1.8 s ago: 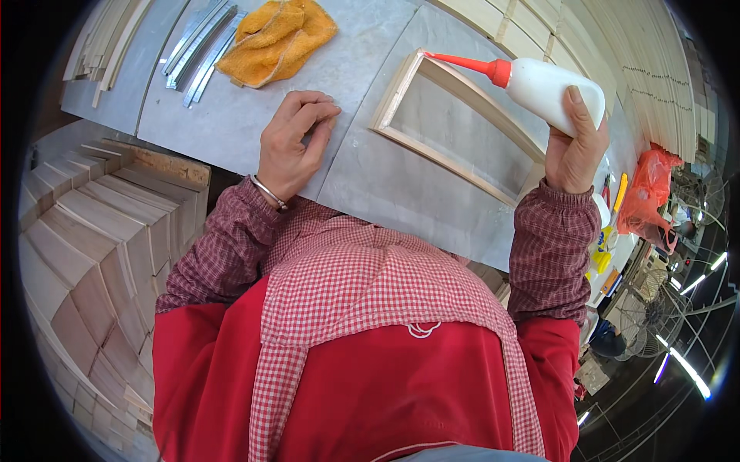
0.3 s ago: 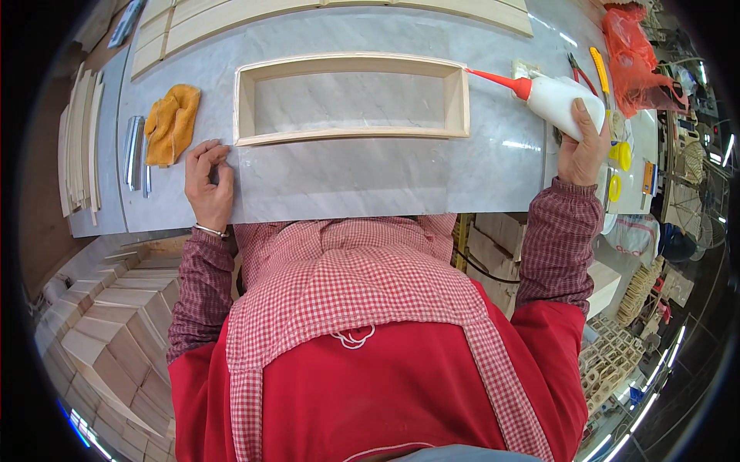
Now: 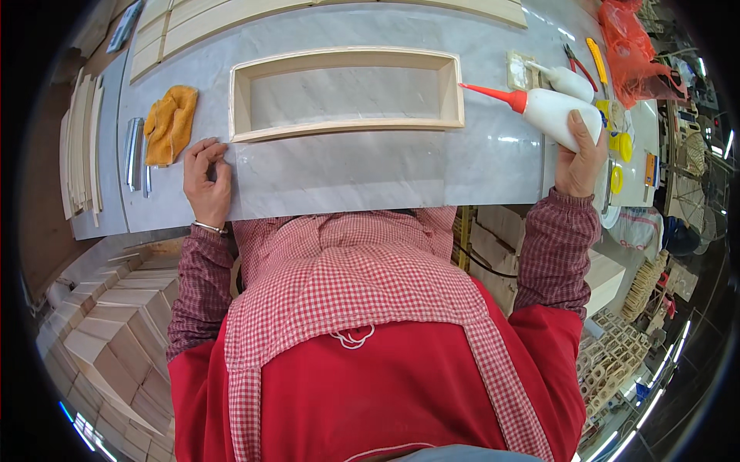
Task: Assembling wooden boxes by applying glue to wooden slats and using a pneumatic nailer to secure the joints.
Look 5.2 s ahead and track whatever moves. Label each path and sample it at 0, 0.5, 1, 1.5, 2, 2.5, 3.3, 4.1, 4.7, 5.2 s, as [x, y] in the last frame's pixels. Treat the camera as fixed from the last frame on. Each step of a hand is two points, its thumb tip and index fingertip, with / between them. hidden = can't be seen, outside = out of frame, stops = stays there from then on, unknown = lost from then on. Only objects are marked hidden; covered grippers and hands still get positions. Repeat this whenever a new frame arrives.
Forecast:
white glue bottle with red nozzle: [553, 114] [546, 149] [334, 70] [327, 87] [445, 109] [542, 151] [570, 137] [542, 144] stops
left hand: [221, 163]/[223, 147] [216, 161]/[220, 146] [227, 159]/[230, 143] [229, 158]/[231, 142] [226, 158]/[227, 143] [219, 159]/[223, 145] [219, 159]/[224, 144] [242, 148]/[244, 139] [247, 148]/[247, 138] [353, 204]/[376, 132]
right hand: [575, 112]/[582, 106] [572, 152]/[578, 135] [383, 52]/[398, 24] [362, 63]/[390, 30] [484, 94]/[502, 70] [563, 148]/[578, 132] [586, 142]/[584, 146] [658, 221]/[673, 214] [611, 131]/[628, 113] [385, 215]/[349, 169]

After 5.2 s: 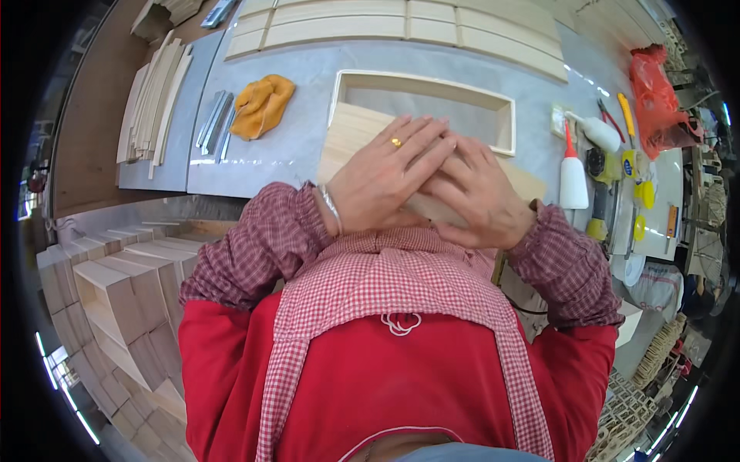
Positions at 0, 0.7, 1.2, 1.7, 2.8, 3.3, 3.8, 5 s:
thin rectangular wooden panel: [425, 167] [430, 145] [443, 106] [457, 115] [457, 117] [448, 115] [458, 111] [471, 114]
left hand: [421, 202]/[455, 142] [399, 187]/[431, 128] [403, 142]/[434, 86] [412, 145]/[445, 99] [406, 146]/[440, 101] [406, 146]/[439, 99] [428, 152]/[452, 100] [472, 160]/[499, 111]
right hand: [445, 218]/[427, 170] [515, 172]/[502, 164] [526, 172]/[520, 162] [507, 168]/[512, 158] [503, 166]/[511, 159] [510, 161]/[517, 151] [501, 138]/[510, 125] [510, 151]/[505, 137]

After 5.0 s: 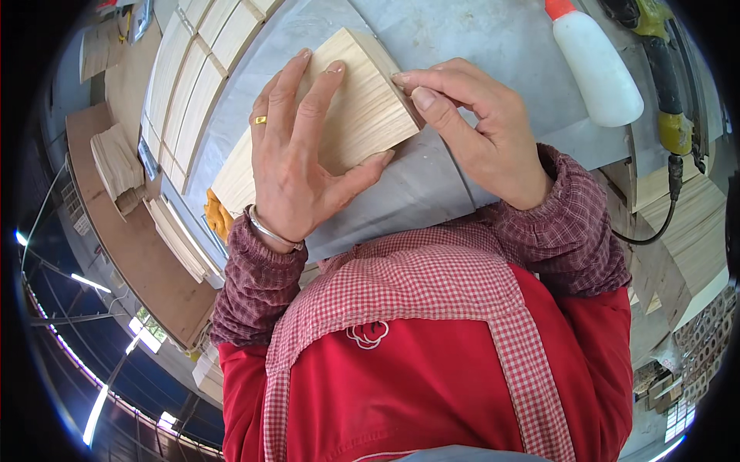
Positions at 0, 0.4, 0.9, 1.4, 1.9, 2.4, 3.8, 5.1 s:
thin rectangular wooden panel: [314, 125] [314, 124] [311, 135] [303, 149] [310, 121] [310, 132] [310, 130] hidden
yellow-green pneumatic nailer: [656, 44] [656, 44] [656, 44] [648, 21] hidden outside outside [561, 31]
left hand: [385, 154]/[351, 69] [383, 154]/[351, 72] [388, 143]/[355, 65] [403, 125]/[356, 60] [418, 108]/[384, 43] [409, 111]/[370, 65] [407, 112]/[372, 52] unknown
right hand: [427, 101]/[404, 85] [434, 109]/[406, 89] [443, 131]/[411, 105] [651, 73]/[666, 38] unknown

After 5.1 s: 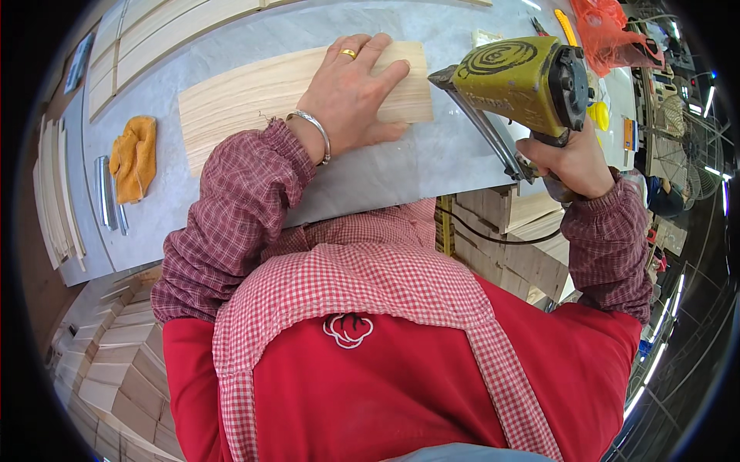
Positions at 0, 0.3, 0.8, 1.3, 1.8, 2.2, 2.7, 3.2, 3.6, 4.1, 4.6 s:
yellow-green pneumatic nailer: [530, 102] [525, 101] [527, 140] [524, 145] [525, 150] [527, 147] [527, 145] [490, 156] [482, 164] stops
right hand: [527, 149]/[520, 118] [521, 146]/[518, 108] [525, 190]/[520, 162] [516, 195]/[513, 171] [513, 198]/[507, 177] [515, 195]/[511, 173] [515, 197]/[510, 175] [479, 219]/[479, 196] [463, 231]/[470, 223] [461, 230]/[465, 218] [462, 231]/[457, 188]

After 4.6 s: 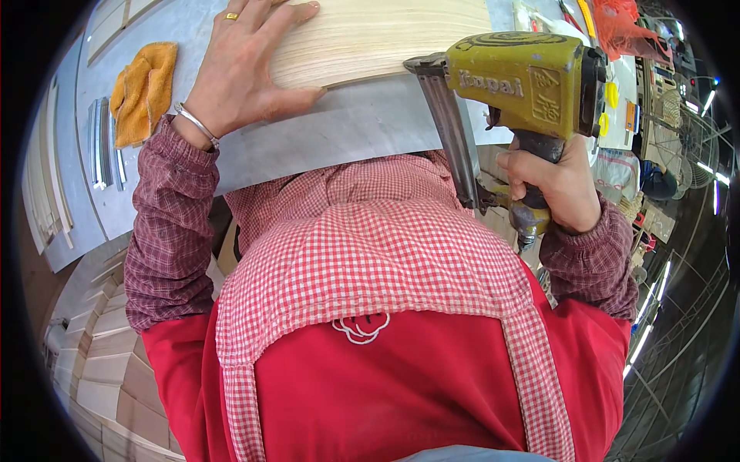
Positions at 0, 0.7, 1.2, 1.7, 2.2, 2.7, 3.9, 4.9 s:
thin rectangular wooden panel: [358, 35] [358, 30] [361, 28] [362, 30] [363, 28] [372, 21] [411, 84] [411, 94]
yellow-green pneumatic nailer: [523, 106] [524, 106] [528, 102] [531, 108] [534, 104] [541, 100] [564, 98] [553, 100]
left hand: [321, 89]/[318, 10] [328, 79]/[328, 1] [325, 76]/outside [352, 89]/outside [344, 79]/[322, 4] [341, 67]/outside [378, 127]/[392, 57] [379, 141]/[391, 72]
right hand: [506, 161]/[499, 126] [506, 160]/[499, 129] [509, 155]/[501, 124] [512, 161]/[512, 141] [511, 161]/[509, 137] [523, 157]/[519, 130] [543, 152]/[535, 128] [541, 157]/[537, 131]

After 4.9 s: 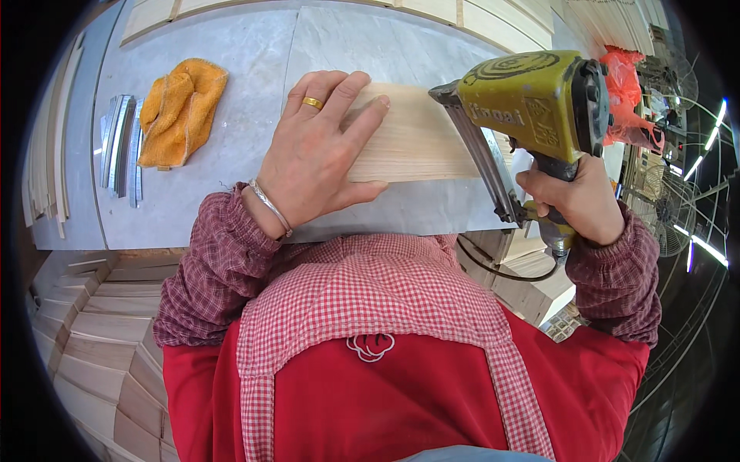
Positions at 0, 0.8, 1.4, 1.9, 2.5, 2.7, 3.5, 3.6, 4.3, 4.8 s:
thin rectangular wooden panel: [402, 131] [409, 152] [420, 143] [419, 141] [416, 137] [416, 138] [405, 144] [400, 146] [379, 123] [416, 151]
yellow-green pneumatic nailer: [534, 124] [526, 115] [475, 61] [484, 52] [489, 65] [494, 78] [486, 109] [491, 113] [485, 171] [568, 172]
left hand: [373, 177]/[384, 108] [401, 194]/[411, 167] [417, 198]/[422, 181] [423, 196]/[428, 178] [424, 198]/[431, 175] [425, 199]/[429, 179] [423, 204]/[428, 191] [422, 209]/[429, 195] [406, 237]/[410, 231] [407, 228]/[409, 221]
right hand: [529, 181]/[524, 157] [516, 187]/[515, 158] [491, 145]/[487, 108] [502, 140]/[503, 106] [511, 153]/[499, 101] [518, 167]/[500, 105] [511, 193]/[489, 142] [512, 203]/[502, 144] [505, 234]/[488, 206] [561, 234]/[562, 182]

